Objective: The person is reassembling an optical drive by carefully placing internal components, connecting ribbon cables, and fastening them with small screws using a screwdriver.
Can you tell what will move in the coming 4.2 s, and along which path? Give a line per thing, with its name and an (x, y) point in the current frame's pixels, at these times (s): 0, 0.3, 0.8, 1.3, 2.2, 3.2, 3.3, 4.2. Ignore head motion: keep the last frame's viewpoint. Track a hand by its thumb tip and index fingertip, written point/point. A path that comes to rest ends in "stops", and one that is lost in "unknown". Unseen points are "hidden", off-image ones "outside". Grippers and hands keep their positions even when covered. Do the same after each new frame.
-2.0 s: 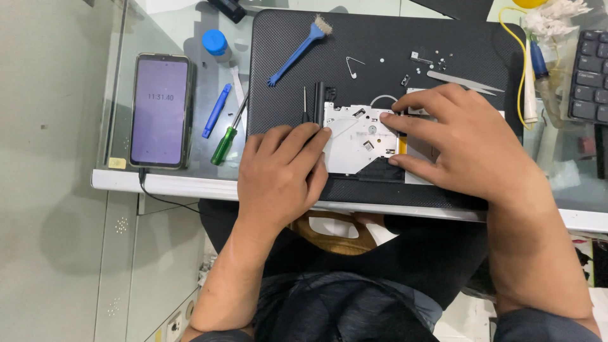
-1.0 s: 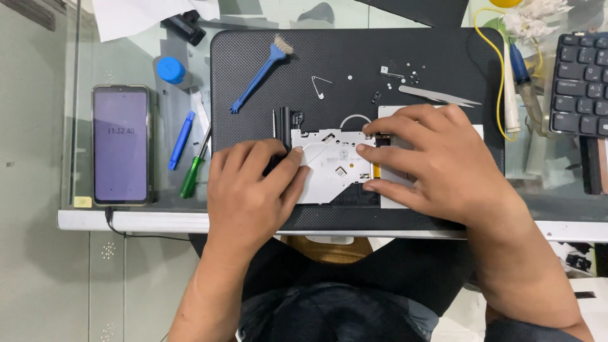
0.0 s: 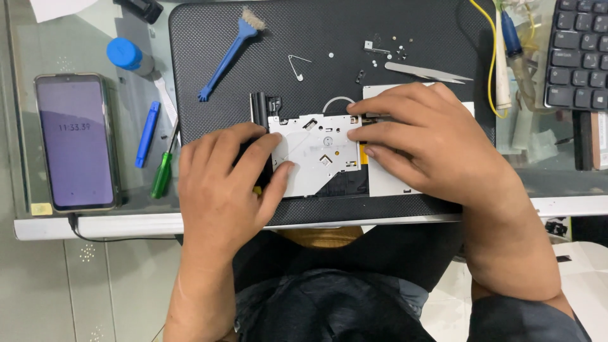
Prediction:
left hand: (287, 157)/(275, 139) (291, 160)/(276, 145) (327, 198)/(328, 179) (324, 192)/(336, 169) (333, 199)/(342, 173) (268, 219)/(291, 195) (270, 220)/(294, 196) (262, 225)/(282, 202)
right hand: (368, 146)/(352, 138) (381, 139)/(350, 146) (354, 167)/(353, 139) (352, 163)/(355, 142) (357, 156)/(359, 147) (351, 174)/(331, 173) (344, 188)/(333, 174) (366, 166)/(321, 176)

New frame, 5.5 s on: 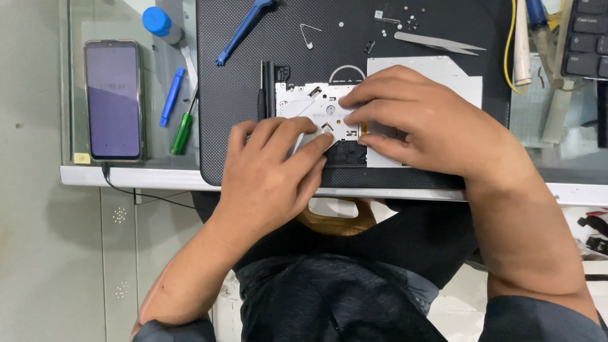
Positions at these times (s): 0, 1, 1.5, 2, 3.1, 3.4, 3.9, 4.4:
black precision screwdriver with yellow cap: (262, 105) (262, 105) (262, 105) (262, 105) (262, 105) (262, 105) (262, 105) (244, 96)
optical drive with silver plate and black tray: (318, 119) (318, 120) (317, 123) (316, 125) (311, 121) (309, 120) (307, 122) (301, 124)
left hand: (319, 151)/(327, 138) (330, 140)/(327, 137) (316, 148)/(333, 149) (325, 166)/(330, 142) (298, 146)/(300, 136) (261, 131)/(250, 97) (243, 117)/(250, 88) (239, 120)/(242, 98)
right hand: (359, 137)/(348, 121) (346, 144)/(348, 131) (350, 147)/(348, 134) (351, 142)/(345, 120) (392, 90)/(369, 93) (383, 107)/(357, 103) (366, 92)/(354, 98) (377, 96)/(352, 102)

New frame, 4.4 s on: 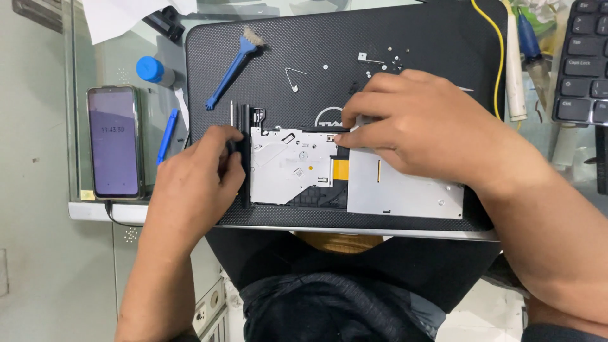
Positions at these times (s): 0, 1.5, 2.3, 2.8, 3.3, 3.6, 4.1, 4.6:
black precision screwdriver with yellow cap: (233, 144) (199, 169) (211, 162) (213, 161) (190, 183) stops
left hand: (232, 161)/(234, 140) (209, 205)/(239, 174) (254, 179)/(247, 147) (254, 178)/(244, 139) (262, 211)/(233, 161) (256, 200)/(238, 160) stops
right hand: (365, 138)/(341, 143) (342, 156)/(337, 143) (346, 155)/(332, 143) (344, 159)/(332, 143) (341, 155)/(331, 141) (335, 155)/(334, 150) (334, 176)/(312, 181) (324, 182)/(311, 187)

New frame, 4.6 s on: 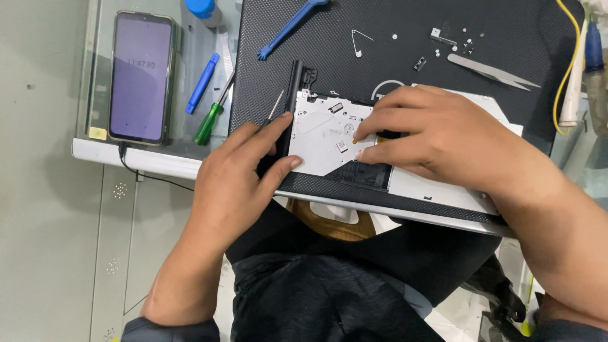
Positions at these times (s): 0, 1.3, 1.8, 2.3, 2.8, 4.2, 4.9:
black precision screwdriver with yellow cap: (266, 123) (221, 180) (208, 158) (228, 163) (226, 167) (230, 169) (240, 156)
optical drive with silver plate and black tray: (335, 138) (336, 135) (337, 140) (323, 136) (316, 139) (316, 134) (324, 135)
left hand: (295, 159)/(288, 116) (264, 188)/(244, 148) (233, 147)/(247, 151) (274, 165)/(268, 158) (269, 169)/(265, 159) (271, 165)/(268, 163) (289, 159)/(276, 150)
right hand: (377, 153)/(362, 156) (378, 197)/(356, 156) (380, 208)/(360, 160) (357, 162)/(340, 138) (308, 176)/(298, 159) (296, 165)/(296, 152) (329, 156)/(323, 146)

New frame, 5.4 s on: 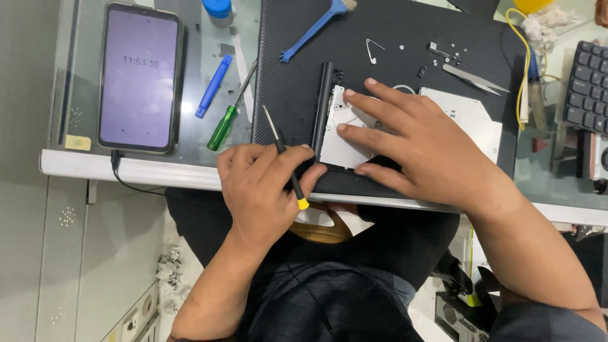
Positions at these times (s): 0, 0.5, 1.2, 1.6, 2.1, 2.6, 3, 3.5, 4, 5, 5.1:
black precision screwdriver with yellow cap: (287, 161) (288, 162) (283, 165) (282, 166) (283, 168) (282, 169) (278, 169) (276, 171) (273, 172) (282, 172) (300, 162)
left hand: (326, 161)/(309, 153) (327, 165)/(309, 153) (320, 166)/(308, 154) (317, 166)/(308, 154) (311, 163)/(308, 158) (310, 161)/(306, 160) (309, 162)/(304, 158) (306, 164)/(300, 161) (307, 168)/(295, 167) (309, 175)/(304, 152) (313, 148)/(318, 132)
right hand: (359, 169)/(341, 132) (363, 167)/(347, 130) (366, 165)/(343, 143) (360, 164)/(339, 151) (354, 176)/(329, 160) (374, 161)/(349, 165) (392, 148)/(354, 157) (417, 127)/(390, 138) (436, 121)/(401, 121) (431, 114)/(410, 115) (425, 114)/(412, 116)

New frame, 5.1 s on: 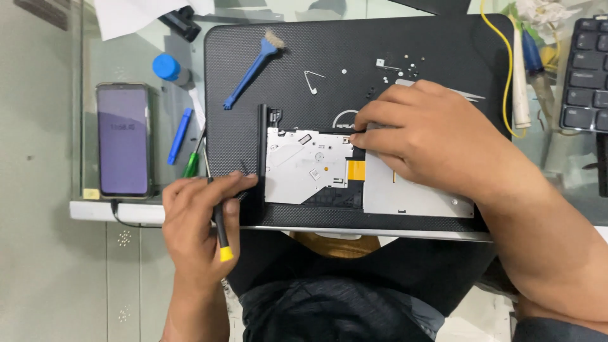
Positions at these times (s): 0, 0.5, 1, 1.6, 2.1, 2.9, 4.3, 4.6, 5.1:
black precision screwdriver with yellow cap: (218, 211) (327, 128) (341, 152) (324, 146) (349, 131) (347, 134) (314, 193) (301, 168) (289, 220)
left hand: (230, 197)/(239, 180) (345, 133)/(347, 144) (361, 151)/(356, 147) (348, 147)/(338, 167) (363, 140)/(341, 136) (365, 141)/(353, 133) (328, 176)/(331, 176) (321, 157)/(325, 157) (317, 217)/(309, 201)
right hand: (371, 141)/(357, 145) (380, 137)/(357, 142) (380, 140)/(356, 143) (379, 143)/(355, 141) (376, 139)/(378, 142) (377, 144)/(374, 146) (378, 146)/(353, 143) (380, 146)/(353, 143) (383, 145)/(351, 141)

